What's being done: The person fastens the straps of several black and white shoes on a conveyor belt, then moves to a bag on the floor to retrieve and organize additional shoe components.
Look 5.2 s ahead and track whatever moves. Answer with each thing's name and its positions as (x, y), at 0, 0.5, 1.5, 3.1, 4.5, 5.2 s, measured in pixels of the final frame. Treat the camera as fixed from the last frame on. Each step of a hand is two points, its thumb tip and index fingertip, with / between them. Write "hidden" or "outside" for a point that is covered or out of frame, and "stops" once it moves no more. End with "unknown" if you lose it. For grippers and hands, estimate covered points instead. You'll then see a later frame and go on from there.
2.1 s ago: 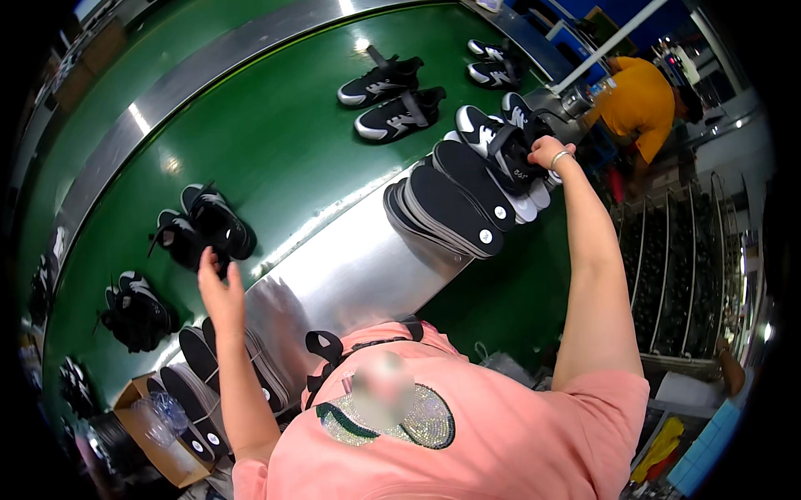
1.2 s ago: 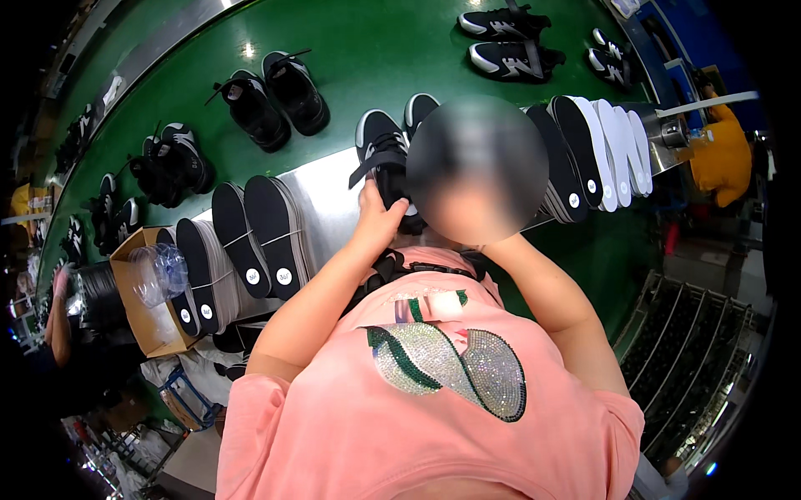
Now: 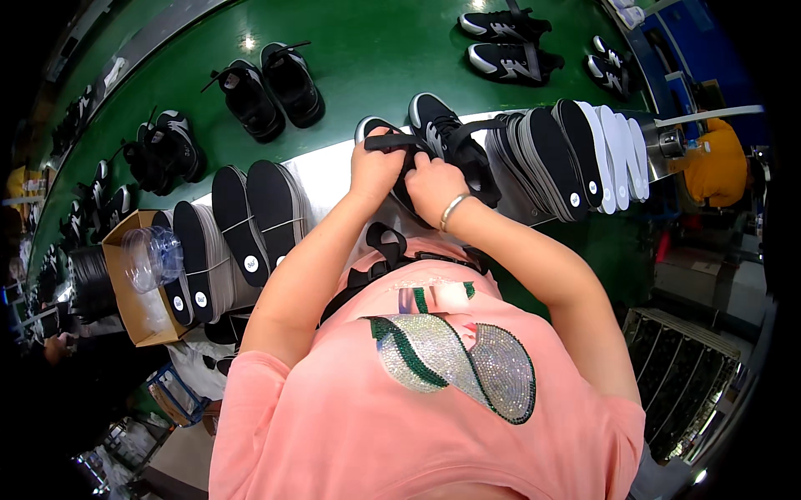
black and white strap sneaker: (393, 162) (401, 170) (391, 170) (396, 179) (369, 173) (365, 164)
black and white strap sneaker: (454, 147) (454, 147) (454, 147) (454, 147) (439, 156) (446, 160)
left hand: (398, 144)/(396, 140) (399, 146)/(396, 143) (397, 139)/(392, 138) (390, 144)/(392, 149) (410, 243)/(400, 224) (431, 191)/(419, 157)
right hand: (422, 198)/(424, 192) (439, 213)/(439, 204) (428, 205)/(423, 196) (403, 168)/(406, 181) (460, 215)/(466, 199) (573, 157)/(591, 147)

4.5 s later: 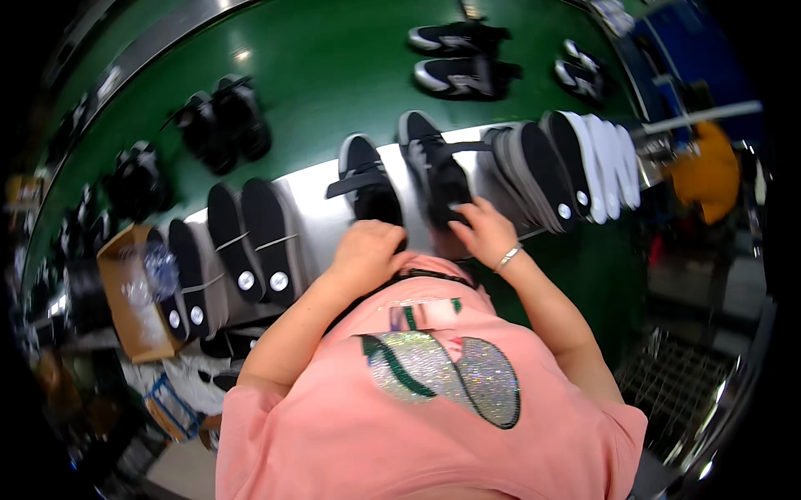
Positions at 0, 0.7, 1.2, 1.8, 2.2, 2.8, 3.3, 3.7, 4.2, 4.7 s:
black and white strap sneaker: (434, 169) (441, 172) (444, 184) (441, 185) (443, 185) stops
black insole with size sticker: (546, 172) (544, 173) (526, 234) (470, 206) (455, 197) hidden hidden hidden (465, 205) hidden
left hand: (408, 254)/(398, 235) (427, 203)/(415, 169) (446, 150)/(427, 139) (444, 157)/(438, 154) stops
right hand: (455, 226)/(461, 210) (564, 167)/(582, 155) (517, 221)/(517, 236) (489, 243)/(500, 228) (460, 218)/(468, 216) (465, 215)/(463, 212) (465, 215)/(463, 210) (480, 227)/(478, 225) (478, 200)/(473, 191) (469, 236)/(461, 220)

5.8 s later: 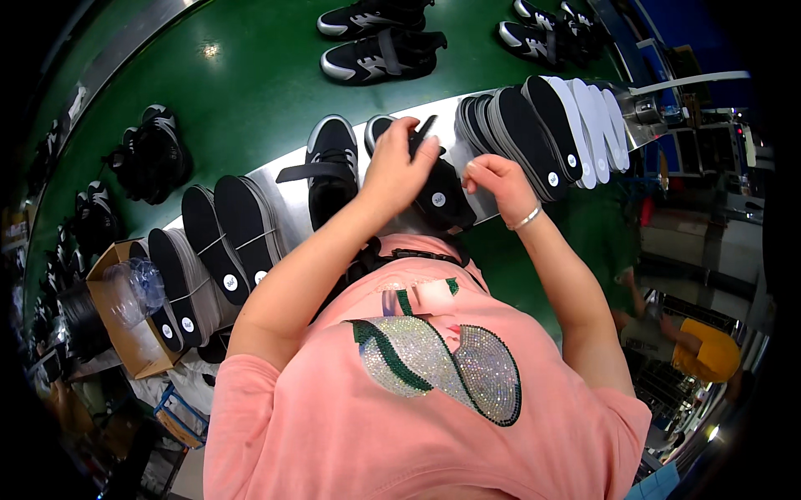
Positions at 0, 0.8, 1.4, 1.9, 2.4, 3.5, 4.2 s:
black and white strap sneaker: (332, 169) (332, 169) (332, 169) (332, 169) (332, 169) (310, 168) (260, 90)
black and white strap sneaker: (425, 177) (408, 170) (410, 158) (412, 159) (411, 161) (368, 172) (319, 84)
black and white strap sneaker: (380, 57) (380, 57) (380, 57) (380, 57) (380, 57) (380, 57) (373, 28)
black and white strap sneaker: (372, 16) (372, 16) (372, 16) (372, 16) (372, 16) (372, 16) (416, 6)
black insole with size sticker: (434, 192) hidden hidden hidden hidden (376, 196) (329, 107)
left hand: (429, 141)/(418, 130) (101, 310)/(86, 318) (419, 153)/(408, 144) (408, 150)/(399, 146) (407, 148)/(398, 143) (364, 201)/(337, 161) (308, 110)/(283, 81)
right hand: (472, 166)/(469, 180) (445, 224)/(442, 207) (424, 196)/(420, 193) (427, 197)/(426, 196) (426, 199)/(426, 196) (376, 105)/(373, 106) (410, 39)/(415, 37)

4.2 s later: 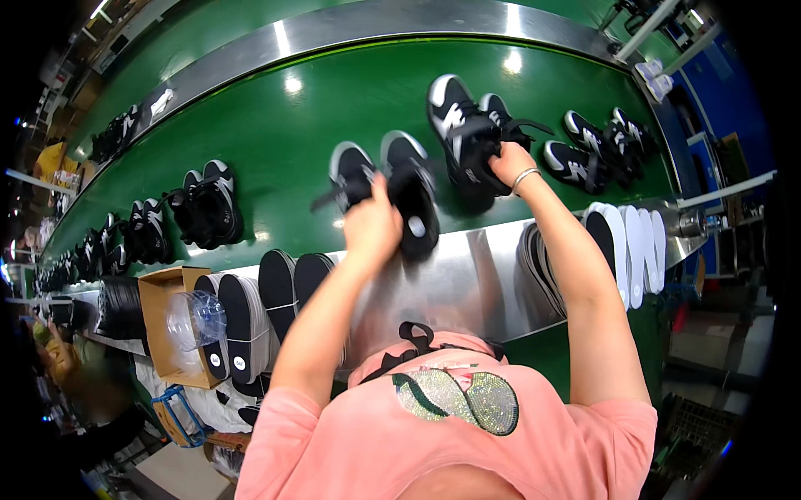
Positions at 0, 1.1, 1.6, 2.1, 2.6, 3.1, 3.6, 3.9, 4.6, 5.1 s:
black and white strap sneaker: (357, 184) (328, 190) stops
black and white strap sneaker: (411, 194) (369, 181) stops
black and white strap sneaker: (462, 140) (459, 279) (451, 277) (448, 276) (451, 286) (451, 286) (455, 280) (452, 277) (443, 265) (441, 263)
black and white strap sneaker: (503, 127) (499, 259) stops
black insole with size sticker: (576, 272) (576, 272) (576, 272) (576, 272) (576, 272) (573, 261) (574, 279) (470, 303) hidden hidden
clear plastic piece: hidden hidden hidden (461, 278) (430, 291) hidden hidden hidden hidden hidden
left hand: (395, 213)/(378, 179) (463, 256)/(460, 251) (453, 252)/(458, 252) (452, 248)/(456, 243) (418, 287)/(422, 278) (184, 291)/(165, 287) (467, 270)/(459, 254) (455, 261)/(453, 250) (438, 256)/(439, 247) (442, 254)/(438, 251)
right hand: (493, 157)/(496, 154) (484, 299)/(494, 298) (456, 274)/(453, 285) (468, 288)/(462, 293) (505, 295)/(503, 285) (563, 282)/(581, 266) (567, 299)/(576, 294) (488, 329)/(488, 327) (460, 323)/(462, 314) (439, 291)/(440, 288)

